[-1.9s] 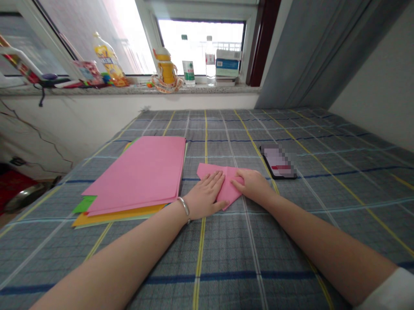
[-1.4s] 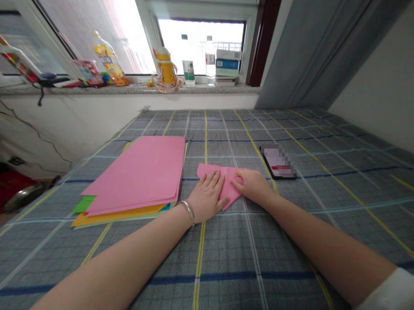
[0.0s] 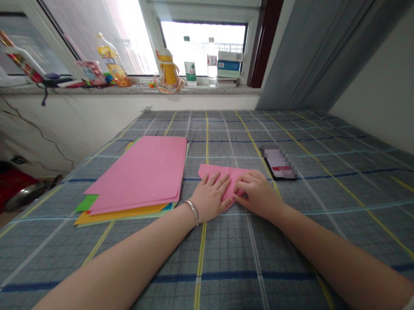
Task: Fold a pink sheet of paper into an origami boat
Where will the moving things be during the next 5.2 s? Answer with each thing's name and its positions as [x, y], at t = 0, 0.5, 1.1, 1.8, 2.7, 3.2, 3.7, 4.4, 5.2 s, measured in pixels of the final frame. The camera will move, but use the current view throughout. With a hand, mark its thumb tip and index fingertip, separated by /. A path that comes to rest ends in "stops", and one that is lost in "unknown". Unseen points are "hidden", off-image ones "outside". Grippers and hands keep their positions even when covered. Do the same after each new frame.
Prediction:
left hand: [233, 200]/[231, 181] [235, 203]/[231, 181] [235, 204]/[231, 179] [234, 206]/[231, 179] [231, 207]/[230, 179] [230, 208]/[229, 179] [221, 191]/[220, 174] [220, 194]/[227, 188] [228, 192]/[230, 190]
right hand: [235, 195]/[237, 195] [234, 199]/[236, 192] [241, 195]/[242, 189] [250, 186]/[252, 188] [256, 181]/[256, 183] [263, 177]/[261, 181] [242, 200]/[227, 196] [240, 200]/[229, 196] [235, 192]/[233, 188]

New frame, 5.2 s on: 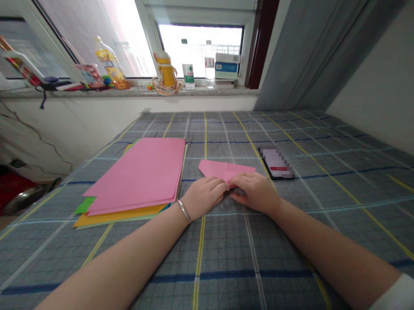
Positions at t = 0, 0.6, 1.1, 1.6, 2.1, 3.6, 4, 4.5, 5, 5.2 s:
folded pink paper sheet: [227, 177] [227, 176] [227, 177] [229, 176] [229, 176] [223, 166] [222, 155] [231, 165] [229, 177] [229, 176]
left hand: [226, 193]/[229, 191] [229, 191]/[225, 192] [228, 192]/[221, 196] [228, 192]/[226, 195] [228, 190]/[228, 193] [196, 160]/[193, 161] [191, 156]/[186, 161] [214, 172]/[205, 164] [218, 182]/[220, 177] [221, 181]/[224, 179]
right hand: [233, 192]/[231, 188] [232, 189]/[231, 192] [231, 191]/[231, 193] [233, 192]/[231, 196] [238, 186]/[234, 190] [254, 174]/[252, 173] [240, 178]/[238, 168] [245, 173]/[246, 163] [237, 192]/[234, 180] [231, 195]/[228, 192]

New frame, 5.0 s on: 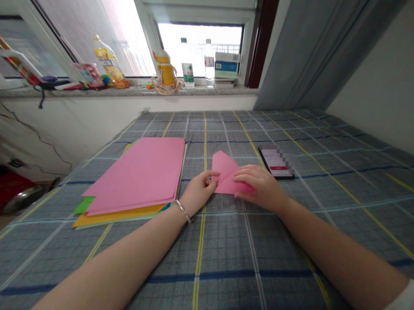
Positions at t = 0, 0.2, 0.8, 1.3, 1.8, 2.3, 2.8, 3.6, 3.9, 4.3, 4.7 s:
folded pink paper sheet: [228, 177] [228, 176] [229, 176] [230, 176] [228, 172] [227, 166] [224, 163] [227, 162] [226, 175] [230, 180] [228, 196]
left hand: [218, 181]/[220, 177] [220, 180]/[223, 179] [229, 192]/[225, 193] [229, 193]/[227, 195] [222, 186]/[222, 188] [216, 179]/[216, 181] [210, 173]/[209, 177] [205, 169]/[208, 167] [206, 176]/[208, 176] [204, 175]/[212, 173] [214, 180]/[213, 182]
right hand: [236, 192]/[234, 180] [231, 195]/[228, 191] [233, 192]/[231, 195] [234, 193]/[232, 195] [243, 182]/[238, 185] [250, 177]/[246, 179] [254, 174]/[250, 175] [269, 162]/[266, 161] [259, 167]/[256, 166] [254, 168]/[251, 161] [248, 173]/[244, 169]

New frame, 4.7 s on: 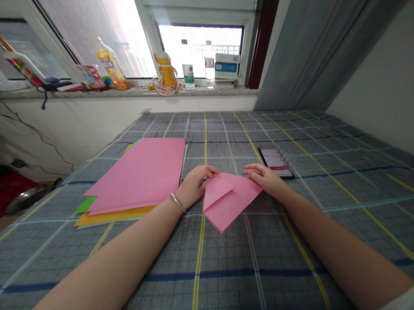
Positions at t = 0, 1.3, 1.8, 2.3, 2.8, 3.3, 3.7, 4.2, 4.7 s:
left hand: [214, 180]/[213, 181] [223, 191]/[230, 183] [228, 215]/[228, 182] [229, 212]/[230, 186] [229, 210]/[228, 194] [228, 207]/[229, 200] [226, 208]/[228, 202] [223, 200]/[224, 203] [229, 203]/[229, 196]
right hand: [248, 173]/[244, 169] [247, 186]/[244, 181] [244, 218]/[231, 184] [240, 213]/[230, 192] [241, 208]/[245, 203] [244, 206]/[242, 205] [243, 211]/[243, 205] [244, 204]/[243, 204] [242, 196]/[246, 200]

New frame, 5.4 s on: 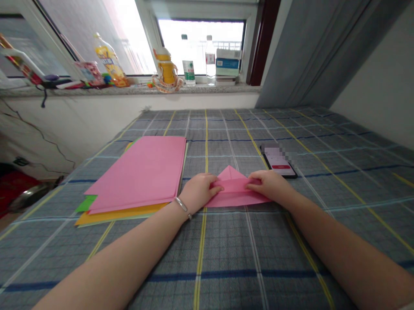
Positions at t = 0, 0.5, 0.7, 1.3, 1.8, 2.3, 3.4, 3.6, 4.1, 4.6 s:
left hand: [222, 188]/[216, 188] [222, 186]/[222, 179] [226, 189]/[224, 177] [224, 197]/[223, 198] [218, 187]/[209, 193] [217, 184]/[213, 185] [221, 184]/[218, 181] [222, 183]/[224, 177] [230, 187]/[233, 174] [235, 187]/[234, 173]
right hand: [247, 186]/[247, 185] [246, 185]/[246, 181] [242, 190]/[240, 178] [236, 195]/[237, 199] [234, 188]/[239, 188] [233, 184]/[237, 184] [233, 183]/[238, 183] [233, 182]/[239, 183] [242, 180]/[244, 179] [260, 187]/[257, 179]

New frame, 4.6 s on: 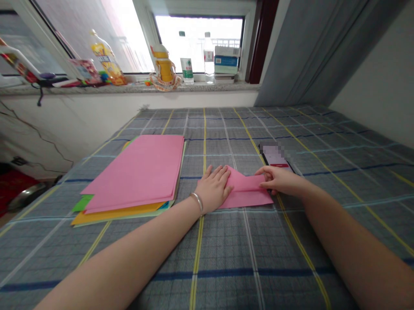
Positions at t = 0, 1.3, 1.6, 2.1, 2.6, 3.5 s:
left hand: [233, 186]/[232, 172] [235, 188]/[236, 172] [236, 189]/[236, 172] [228, 190]/[231, 170] [211, 191]/[218, 171] [196, 189]/[212, 174]
right hand: [257, 186]/[255, 178] [235, 190]/[242, 177] [236, 190]/[243, 178] [251, 190]/[254, 180] [258, 191]/[260, 181] [260, 176]/[262, 179]

